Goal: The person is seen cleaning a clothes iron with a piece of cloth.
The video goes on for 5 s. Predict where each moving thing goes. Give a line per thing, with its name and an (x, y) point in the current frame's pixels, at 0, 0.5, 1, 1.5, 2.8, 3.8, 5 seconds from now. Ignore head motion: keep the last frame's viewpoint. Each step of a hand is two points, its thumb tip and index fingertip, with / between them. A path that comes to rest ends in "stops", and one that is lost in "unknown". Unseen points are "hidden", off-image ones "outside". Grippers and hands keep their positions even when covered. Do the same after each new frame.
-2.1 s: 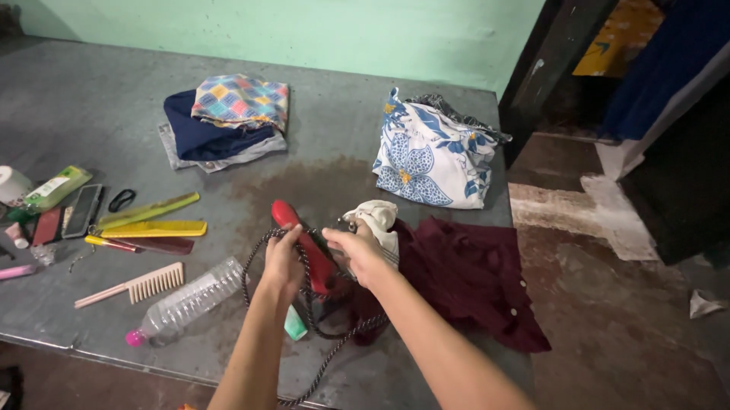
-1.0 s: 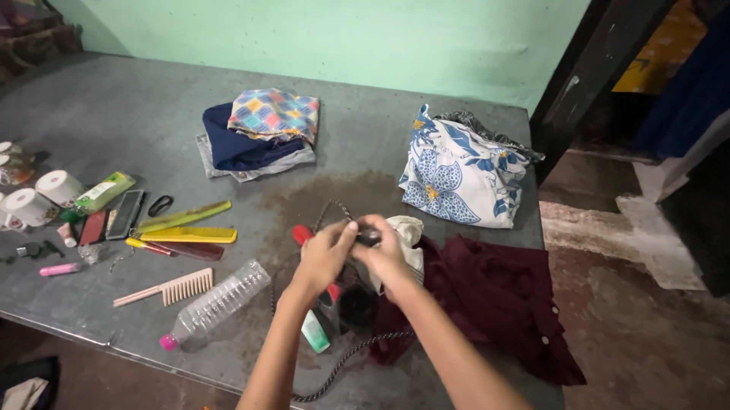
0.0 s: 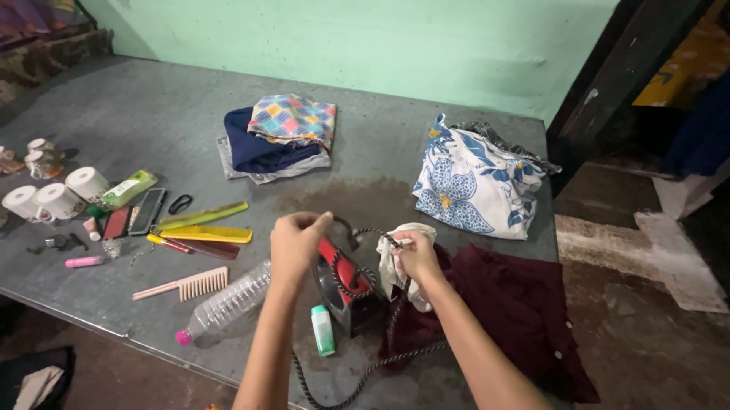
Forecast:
red and black clothes iron with braided cord: (347, 284) (347, 284) (347, 284) (340, 281) (335, 293) stops
left hand: (328, 216)/(319, 224) (359, 209)/(372, 213) (368, 256)/(370, 232) (337, 283)/(320, 259) (346, 260)/(353, 267) (320, 230)/(340, 237) (327, 239)/(338, 252)
right hand: (395, 250)/(393, 238) (380, 221)/(373, 216) (380, 238)/(378, 224) (385, 251)/(381, 239) (394, 239)/(390, 260) (371, 239)/(374, 254) (386, 226)/(373, 225)

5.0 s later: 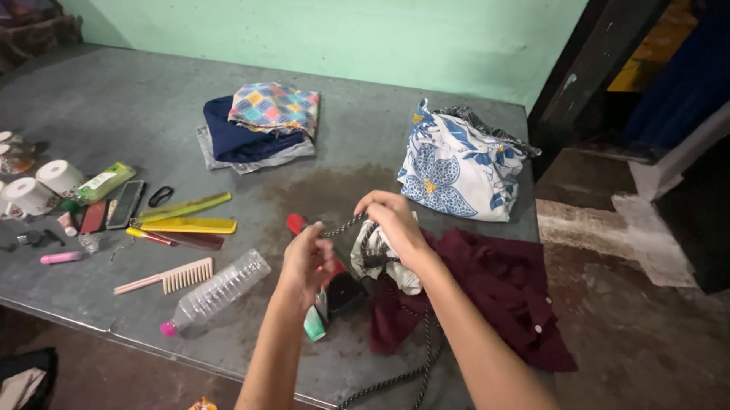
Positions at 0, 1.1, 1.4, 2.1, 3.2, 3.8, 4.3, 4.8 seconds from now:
red and black clothes iron with braided cord: (332, 273) (327, 261) (328, 266) (353, 258) (326, 242) (322, 230) (347, 182) (375, 189)
left hand: (314, 228)/(326, 241) (297, 230)/(325, 242) (318, 227)/(317, 261) (325, 212)/(334, 231) (299, 225)/(310, 232) (299, 218)/(307, 227) (288, 201)/(307, 186) (291, 185)/(310, 189)
right hand: (373, 213)/(360, 212) (347, 237)/(346, 228) (369, 223)/(368, 216) (401, 192)/(402, 184) (371, 244)/(374, 243) (349, 224)/(354, 216) (352, 265)/(347, 276) (361, 240)/(354, 227)

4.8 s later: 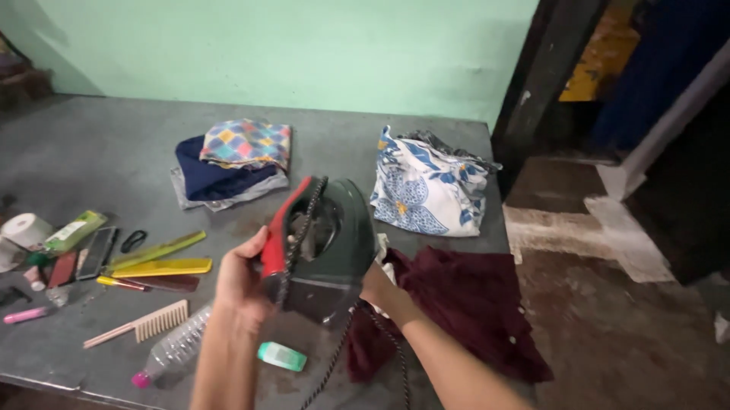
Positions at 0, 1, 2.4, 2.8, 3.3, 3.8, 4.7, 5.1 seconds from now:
red and black clothes iron with braided cord: (318, 248) (255, 304) (257, 231) (263, 215) (244, 191) (277, 238) (256, 301) (262, 292)
left hand: (264, 229)/(284, 231) (211, 276)/(225, 289) (215, 228)/(235, 218) (212, 222)/(234, 201) (185, 182)/(210, 162) (231, 201)/(251, 207) (219, 257)/(233, 276) (232, 256)/(245, 279)
right hand: (341, 274)/(333, 261) (338, 218)/(355, 215) (284, 229)/(291, 240) (293, 248)/(295, 268) (305, 248)/(309, 250) (327, 243)/(325, 236) (333, 204)/(349, 201) (316, 201)/(329, 198)

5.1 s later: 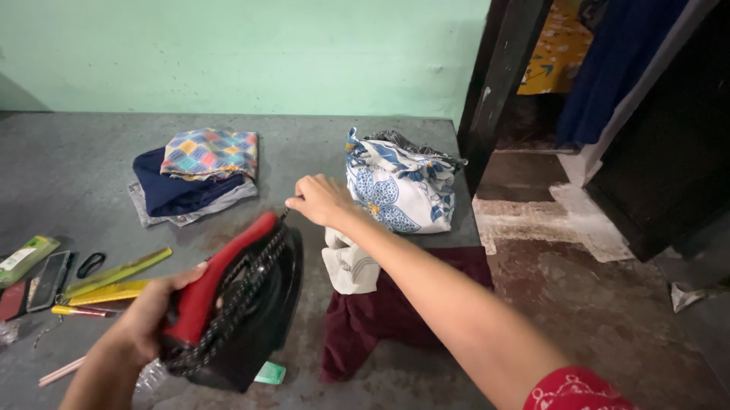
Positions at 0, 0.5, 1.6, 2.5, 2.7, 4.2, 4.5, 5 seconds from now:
red and black clothes iron with braided cord: (236, 302) (248, 278) (241, 281) (261, 276) (258, 276) (290, 310) stops
white striped cleaning cloth: (349, 262) (349, 247) stops
left hand: (200, 267)/(216, 290) (209, 248)/(228, 253) (201, 267)/(227, 264) (235, 262)/(249, 264) (240, 259)/(249, 259) (287, 312)/(259, 299) (294, 324)/(256, 308) (298, 321)/(269, 300)
right hand: (287, 204)/(300, 200) (270, 232)/(277, 249) (270, 274)/(255, 254) (280, 253)/(285, 252) (286, 237)/(286, 259) (307, 309)/(308, 305) (312, 310)/(321, 304) (318, 310)/(321, 299)

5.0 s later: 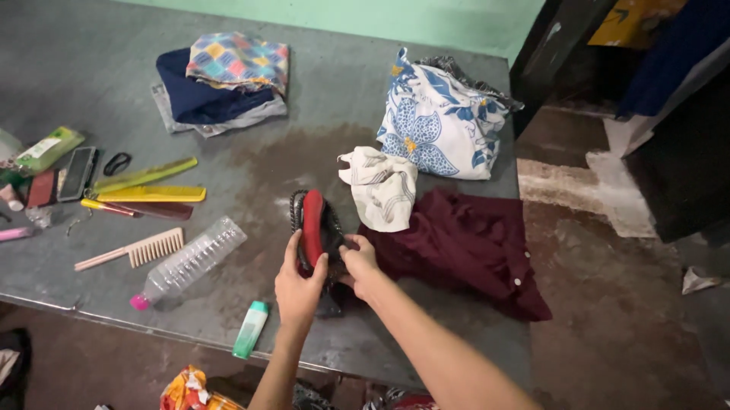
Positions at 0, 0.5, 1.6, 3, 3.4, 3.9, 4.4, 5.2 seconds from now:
left hand: (324, 256)/(297, 230) (332, 257)/(298, 229) (325, 255)/(297, 245) (334, 277)/(299, 251) (322, 281)/(300, 258) (316, 289)/(302, 263) (313, 287)/(305, 262) (324, 286)/(296, 248)
right hand: (341, 246)/(344, 236) (339, 259)/(342, 236) (334, 264)/(341, 243) (340, 264)/(331, 252) (338, 267)/(333, 249) (340, 275)/(333, 248) (343, 273)/(345, 244) (345, 264)/(349, 222)

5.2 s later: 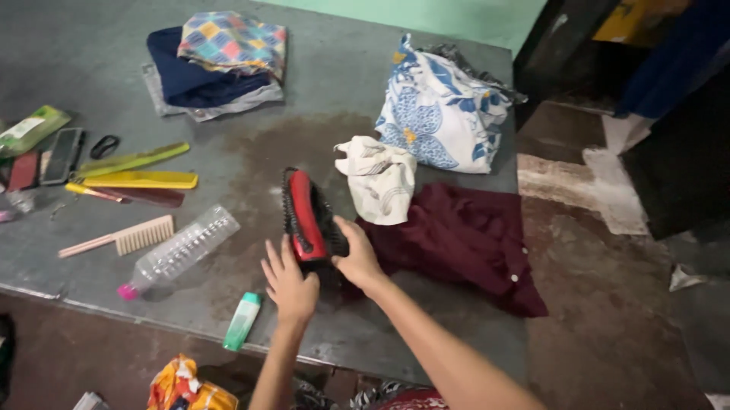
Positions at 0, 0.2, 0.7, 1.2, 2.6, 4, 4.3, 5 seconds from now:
red and black clothes iron with braided cord: (310, 222) (308, 222) (305, 225) (300, 227) (297, 217) (360, 224) (366, 244) (382, 241)
left hand: (312, 276)/(284, 237) (326, 271)/(290, 224) (332, 268)/(279, 211) (316, 254)/(284, 210) (322, 247)/(292, 228) (321, 249)/(318, 227) (329, 247)/(325, 226) (363, 230)/(376, 231)
right hand: (334, 255)/(339, 211) (337, 259)/(328, 220) (321, 242)/(324, 220) (320, 232)/(317, 225) (272, 223)/(306, 191) (348, 221)/(368, 190) (356, 238)/(362, 230) (369, 228)/(386, 192)

